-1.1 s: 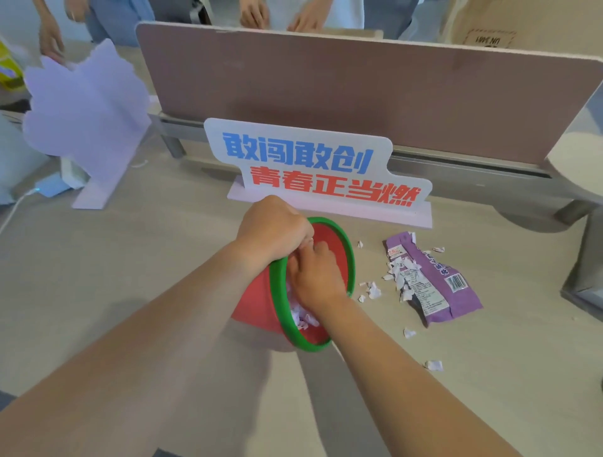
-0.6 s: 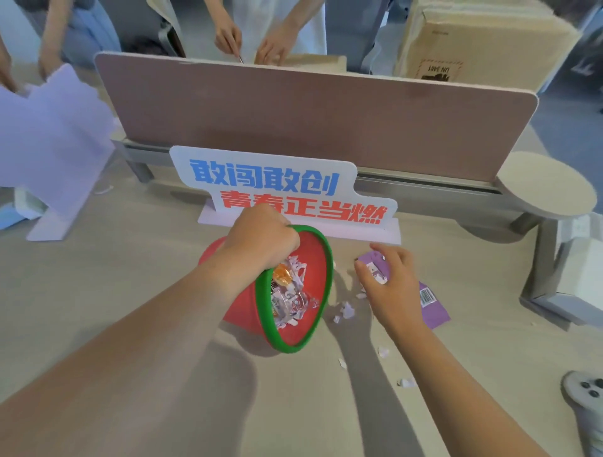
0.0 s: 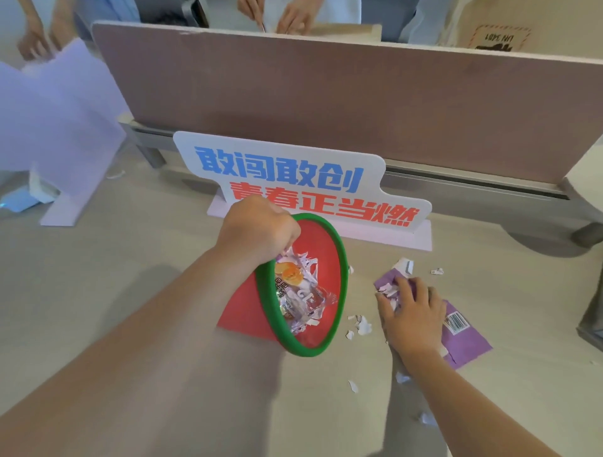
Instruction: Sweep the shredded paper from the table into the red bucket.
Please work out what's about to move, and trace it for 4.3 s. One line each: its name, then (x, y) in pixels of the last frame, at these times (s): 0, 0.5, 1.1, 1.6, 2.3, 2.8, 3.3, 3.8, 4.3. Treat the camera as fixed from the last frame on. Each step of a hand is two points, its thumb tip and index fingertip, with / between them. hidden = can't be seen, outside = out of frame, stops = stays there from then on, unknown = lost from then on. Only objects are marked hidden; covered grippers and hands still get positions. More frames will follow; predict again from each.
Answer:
red bucket with green rim: (290, 285) (288, 291) (266, 296) (215, 287) (249, 308) (257, 299) (239, 298) (200, 289) (191, 293)
purple snack wrapper: (445, 322) (444, 339) (286, 304) (233, 299) (157, 344) stops
white shredded paper scraps: (363, 325) (363, 325) (363, 325) (363, 325) (363, 325) (363, 325) (341, 315) (335, 344) (315, 311)
left hand: (282, 242)/(270, 238) (278, 245)/(274, 247) (244, 258)/(260, 250) (205, 246)/(200, 246) (267, 273)/(272, 270) (243, 261)/(254, 250) (217, 265)/(244, 241) (168, 261)/(185, 241) (158, 261)/(181, 243)
right hand: (381, 291)/(397, 280) (391, 306)/(398, 302) (244, 278)/(243, 288) (185, 271)/(200, 261) (427, 386)/(457, 389) (414, 287)/(436, 278) (332, 288)/(327, 270) (356, 385)/(363, 378) (297, 310)/(318, 302)

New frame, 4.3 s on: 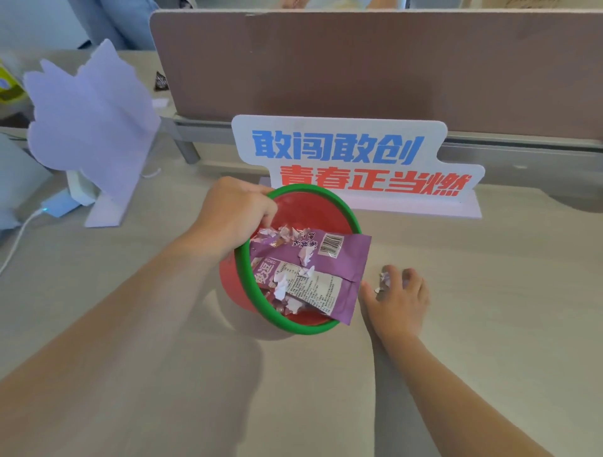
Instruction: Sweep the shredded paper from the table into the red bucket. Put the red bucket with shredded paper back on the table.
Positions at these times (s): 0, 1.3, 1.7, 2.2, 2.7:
red bucket with green rim: (292, 260) (299, 268) (302, 273) (310, 276) (304, 272)
white shredded paper scraps: (384, 281) (295, 285) (302, 277) stops
left hand: (268, 226)/(270, 215) (284, 230)/(298, 224) (282, 236)/(298, 237) (286, 238)/(303, 206) (289, 230)/(307, 210)
right hand: (366, 282)/(384, 273) (279, 238)/(287, 249) (424, 278)/(420, 273) (389, 287)/(387, 290) (349, 219)/(348, 217)

